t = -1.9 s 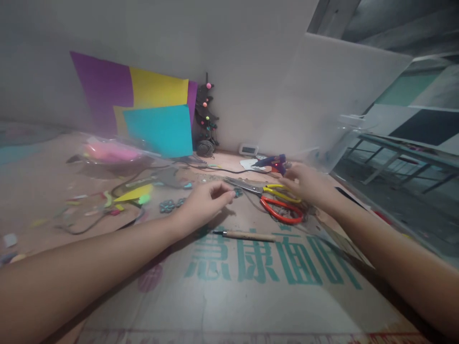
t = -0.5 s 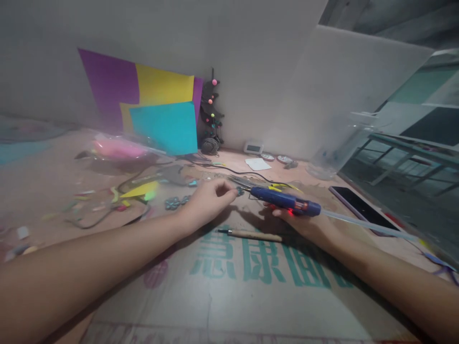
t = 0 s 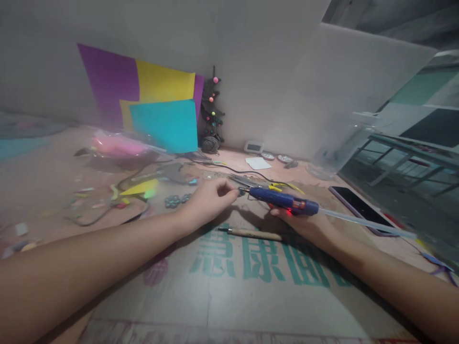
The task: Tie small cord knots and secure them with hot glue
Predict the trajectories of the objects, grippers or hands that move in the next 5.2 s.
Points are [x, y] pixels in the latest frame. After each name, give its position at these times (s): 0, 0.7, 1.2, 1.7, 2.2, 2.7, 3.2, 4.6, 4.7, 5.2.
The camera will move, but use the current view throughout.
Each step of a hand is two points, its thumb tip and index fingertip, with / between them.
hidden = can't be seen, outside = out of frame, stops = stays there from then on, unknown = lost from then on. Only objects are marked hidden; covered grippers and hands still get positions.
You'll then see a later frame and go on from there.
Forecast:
blue hot glue gun: [283, 200] [283, 200] [283, 200] [283, 200] [313, 147] [282, 160] stops
wooden-handled craft knife: [251, 234] [251, 234] [251, 234] [251, 234] [251, 234] [251, 234] [251, 234] [276, 196] [276, 196] [271, 196]
right hand: [270, 208]/[273, 206] [270, 208]/[273, 207] [271, 206]/[274, 207] [269, 208]/[273, 206] [302, 155]/[291, 162] [282, 165]/[283, 169] [267, 188]/[267, 189] [278, 195]/[264, 192] stops

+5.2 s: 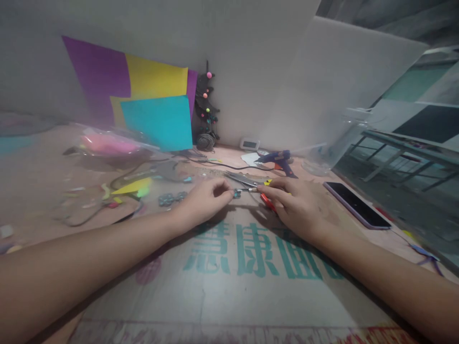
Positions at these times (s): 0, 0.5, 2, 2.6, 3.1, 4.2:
wooden-handled craft knife: [265, 192] [262, 194] [273, 176] [287, 205] [286, 207] [264, 237]
right hand: [274, 193]/[257, 192] [274, 205]/[254, 196] [276, 185]/[268, 185] [269, 202]/[265, 199] [268, 206]/[263, 203] [257, 231]/[245, 223]

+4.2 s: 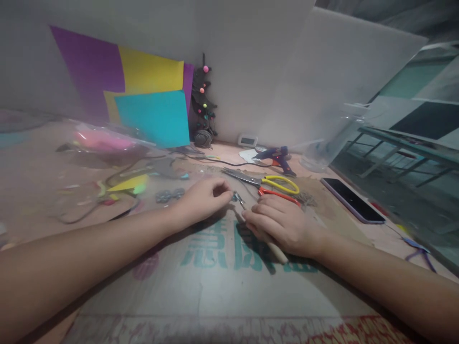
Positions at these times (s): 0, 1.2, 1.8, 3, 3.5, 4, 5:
wooden-handled craft knife: [261, 232] [293, 209] [247, 217] stops
small teal cord knot piece: [236, 196] [234, 189] [238, 190] [238, 190] [240, 192] [246, 183] [235, 186]
right hand: [254, 226]/[243, 219] [278, 206]/[265, 202] [246, 197]/[247, 185] [251, 184]/[250, 182] [246, 189]/[243, 194] [255, 176]/[252, 189] [285, 153]/[285, 165]

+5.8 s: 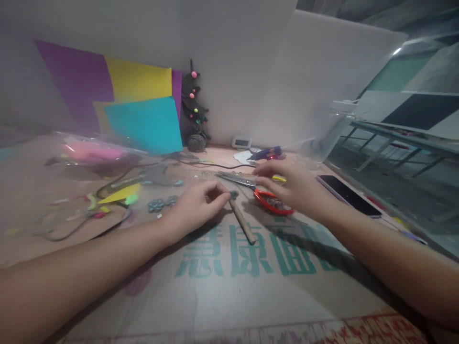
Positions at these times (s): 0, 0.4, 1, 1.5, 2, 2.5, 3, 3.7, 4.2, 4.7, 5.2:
scissors with red and yellow handles: [255, 185] [255, 185] [255, 185] [255, 185] [255, 185] [254, 181] [275, 160] [263, 173] [263, 174] [264, 175] [259, 183]
small teal cord knot piece: [234, 195] [235, 200] [236, 198] [235, 198] [228, 184] [227, 183] [224, 182] [229, 187] [240, 210] [222, 178] [225, 183]
tangled bundle of grey twine: [300, 199] [300, 199] [300, 199] [300, 199] [300, 199] [300, 199] [281, 204] [275, 206] [287, 213] stops
left hand: [230, 194]/[226, 202] [230, 201]/[228, 207] [230, 196]/[227, 205] [232, 196]/[227, 204] [225, 185]/[221, 192] [225, 183]/[220, 191] [225, 181]/[219, 187] [231, 186]/[229, 191] [241, 204]/[235, 210] [220, 177]/[219, 181] [221, 185]/[222, 189]
right hand: [258, 178]/[255, 178] [244, 198]/[235, 200] [247, 182]/[238, 194] [242, 195]/[243, 198] [263, 192]/[252, 178] [266, 191]/[255, 171] [266, 174]/[268, 155] [259, 190]/[255, 167] unknown

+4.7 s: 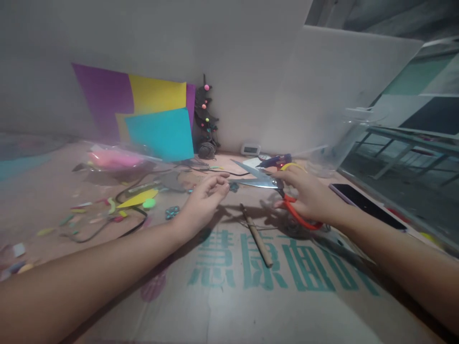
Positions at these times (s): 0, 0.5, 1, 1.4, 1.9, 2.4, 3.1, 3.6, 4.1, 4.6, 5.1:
scissors with red and yellow handles: [276, 184] [271, 193] [270, 196] [270, 196] [270, 195] [271, 195] [273, 191] [278, 184] [266, 189] stops
small teal cord knot piece: [234, 186] [236, 191] hidden hidden hidden hidden [242, 196] [240, 194] [242, 195] [244, 196] [244, 203]
left hand: [231, 185]/[230, 189] [232, 194]/[233, 197] [231, 199]/[236, 196] [232, 198]/[237, 195] [234, 200]/[238, 195] [231, 199]/[236, 196] [234, 194]/[236, 195] [234, 190]/[233, 195] [236, 192]/[235, 198] [238, 195]/[237, 201] [240, 199]/[239, 205]
right hand: [272, 203]/[269, 178] [268, 208]/[263, 185] [269, 207]/[262, 188] [270, 208]/[262, 187] [267, 210]/[262, 185] [268, 209]/[263, 186] [269, 206]/[266, 184] [270, 198]/[269, 177] [274, 191]/[269, 184] [246, 198]/[245, 204] [247, 203]/[246, 206]

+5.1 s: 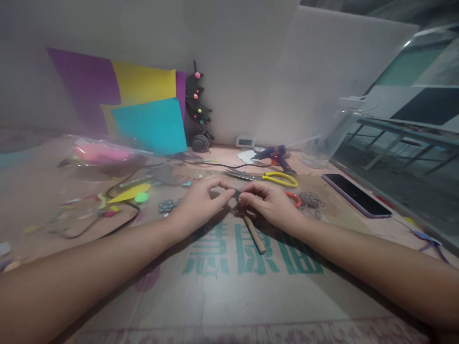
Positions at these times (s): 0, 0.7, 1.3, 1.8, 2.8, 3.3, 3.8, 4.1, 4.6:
scissors with red and yellow handles: [258, 180] [258, 180] [258, 180] [258, 180] [260, 180] [280, 161] [262, 184] [261, 185] [260, 187]
small teal cord knot piece: [237, 194] [239, 194] [239, 196] [237, 189] [231, 180] [225, 175] [223, 174] [226, 175] [227, 178]
left hand: [234, 190]/[233, 196] [236, 195]/[236, 192] [227, 195]/[234, 195] [234, 191]/[233, 193] [229, 182]/[228, 188] [224, 175]/[221, 180] [223, 174]/[221, 176] [225, 178]/[223, 177] [228, 181]/[226, 181]
right hand: [240, 194]/[240, 197] [243, 195]/[243, 195] [242, 193]/[242, 199] [249, 180]/[250, 200] [271, 186]/[260, 172] [270, 174]/[267, 161] [252, 200]/[251, 178] [250, 203]/[247, 178] [251, 205]/[249, 182]

